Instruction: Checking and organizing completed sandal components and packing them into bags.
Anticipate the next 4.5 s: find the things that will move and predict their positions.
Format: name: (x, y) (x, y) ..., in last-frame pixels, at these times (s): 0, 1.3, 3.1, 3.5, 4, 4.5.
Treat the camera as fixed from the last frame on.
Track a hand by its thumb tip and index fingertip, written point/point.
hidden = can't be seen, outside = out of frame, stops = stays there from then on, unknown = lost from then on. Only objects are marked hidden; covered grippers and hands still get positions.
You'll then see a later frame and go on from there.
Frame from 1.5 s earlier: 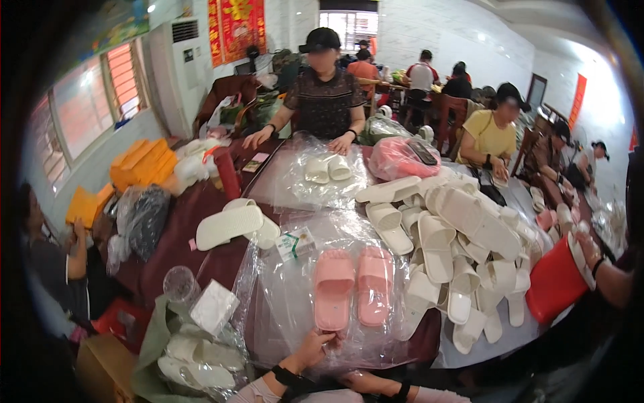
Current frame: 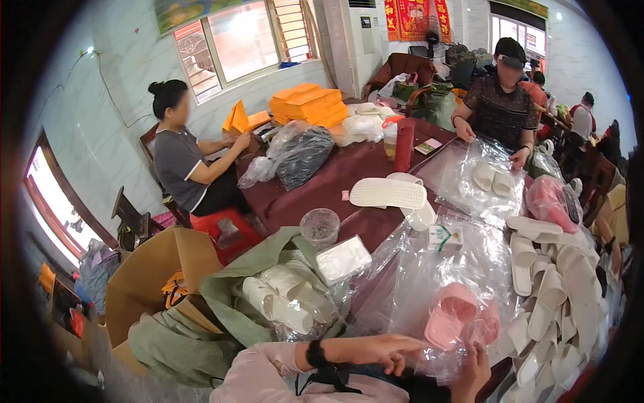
pair of pink sandals in a clear bag: (460, 320) (270, 300) (257, 310) hidden hidden hidden
green woven sack: (223, 300) (219, 303) (289, 254) stops
left hand: (414, 347)/(424, 354) (219, 317)/(206, 307) (361, 319)/(362, 309) (433, 344)/(444, 331) (419, 339)/(430, 324) (420, 338)/(430, 324)
right hand: (459, 361)/(472, 342) (293, 326)/(276, 299) (420, 341)/(431, 323) (432, 344)/(446, 329) (465, 342)/(478, 327) (584, 316)/(598, 317)

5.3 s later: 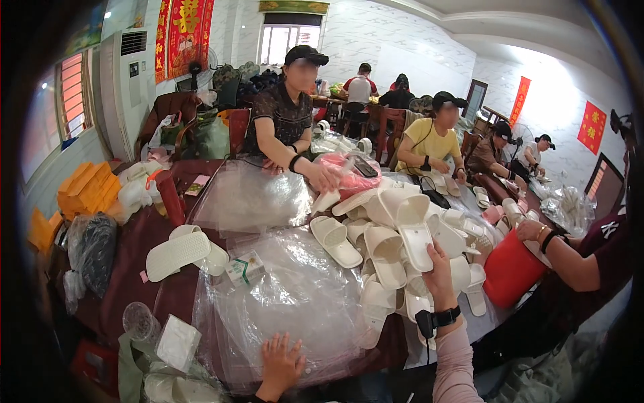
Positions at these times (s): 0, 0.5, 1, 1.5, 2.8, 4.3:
pair of white slide sandals: (419, 224) (411, 219) (315, 315) (316, 313) (313, 362) (330, 370)
clear plastic bag: (289, 300) (289, 300) (289, 300) (289, 300) (289, 300) (302, 293)
left hand: (304, 358)/(299, 343) (303, 360)/(299, 344) (302, 360)/(298, 343) (302, 362)/(298, 346) (290, 363)/(293, 346) (286, 344)/(287, 337)
right hand: (430, 245)/(425, 234) (442, 264)/(434, 243) (342, 336)/(332, 328) (324, 343)/(322, 331) (329, 379)/(311, 365) (346, 381)/(335, 372)

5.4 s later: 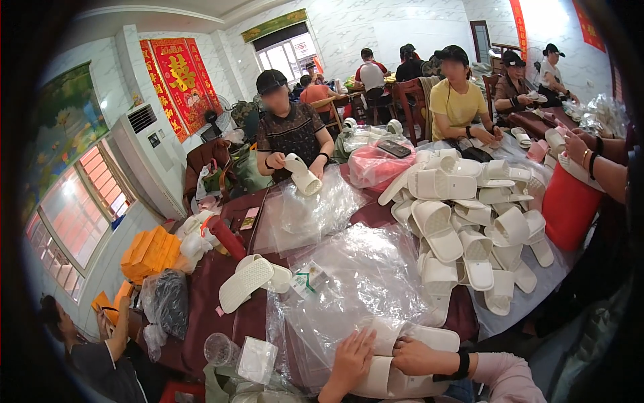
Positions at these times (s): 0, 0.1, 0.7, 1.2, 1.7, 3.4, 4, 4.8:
pair of white slide sandals: (390, 356) (390, 355) (394, 341) (390, 337) (393, 332) (382, 344) (389, 335) (418, 324)
left hand: (373, 351)/(375, 333) (375, 352)/(379, 334) (372, 354)/(378, 334) (372, 351)/(373, 330) (341, 344)/(332, 328) (328, 330)/(331, 316) (361, 347)/(365, 329) (318, 320)/(316, 303)
right hand: (399, 366)/(401, 363) (400, 363)/(401, 360) (401, 348)/(404, 346) (396, 347)/(399, 345) (402, 344)/(398, 333) (403, 358)/(379, 346) (396, 347)/(396, 340) (431, 337)/(416, 321)

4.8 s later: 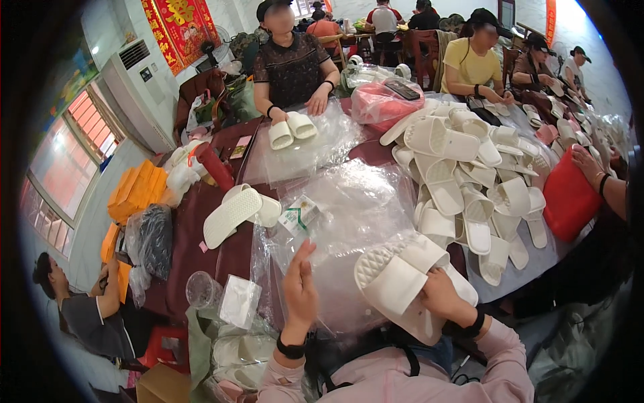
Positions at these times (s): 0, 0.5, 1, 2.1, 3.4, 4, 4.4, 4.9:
pair of white slide sandals: (409, 277) (392, 309) (385, 330) (378, 281) (351, 247) stops
left hand: (308, 261)/(307, 241) (318, 274)/(306, 261) (331, 287)/(317, 268) (322, 292)/(314, 269) (334, 306)/(337, 297) (339, 297)/(338, 286) (341, 298)/(342, 290) (325, 294)/(325, 291)
right hand: (420, 293)/(407, 273) (408, 324)/(390, 305) (407, 342)/(380, 328) (386, 302)/(388, 296) (346, 278)/(347, 266) (358, 313)/(346, 286) (346, 292)/(339, 273) (365, 305)/(358, 283)

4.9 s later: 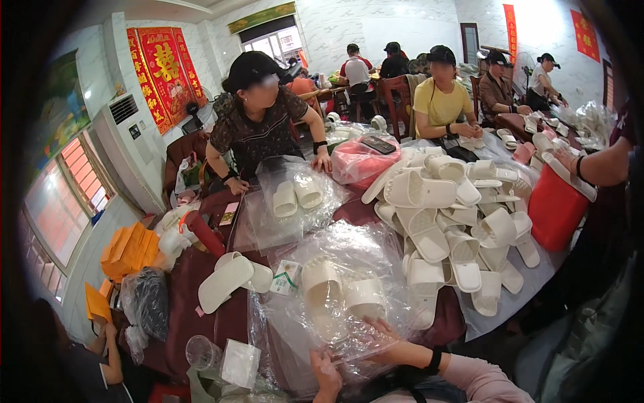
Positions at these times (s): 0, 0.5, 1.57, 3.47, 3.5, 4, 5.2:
pair of white slide sandals: (345, 301) (346, 299) (335, 294) (342, 300) (342, 300) (340, 305) (358, 312)
left hand: (324, 350)/(324, 347) (326, 349)/(325, 348) (326, 346)/(329, 349) (335, 356)/(350, 352) (336, 356)/(350, 352) (341, 359)/(347, 349) (342, 357)/(357, 359)
right hand: (365, 356)/(355, 336) (369, 366)/(354, 348) (366, 341)/(361, 323) (359, 338)/(345, 329) (360, 338)/(346, 328) (358, 346)/(346, 334) (348, 387)/(347, 375)

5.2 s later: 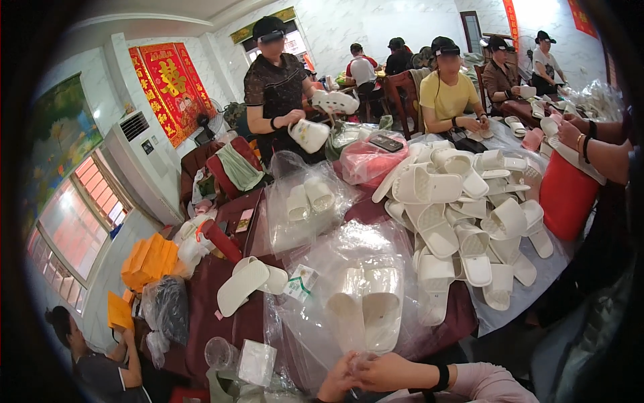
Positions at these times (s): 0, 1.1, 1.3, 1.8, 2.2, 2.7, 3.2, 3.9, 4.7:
pair of white slide sandals: (366, 310) (263, 368) (203, 396) outside outside outside outside stops
clear plastic bag: (362, 292) (269, 370) (208, 399) outside outside outside outside stops
left hand: (353, 356)/(368, 357) (277, 401)/(251, 382) outside outside outside outside outside outside outside
right hand: (357, 384)/(357, 373) (382, 324)/(385, 305) (382, 323)/(384, 304) (383, 324)/(386, 303) stops

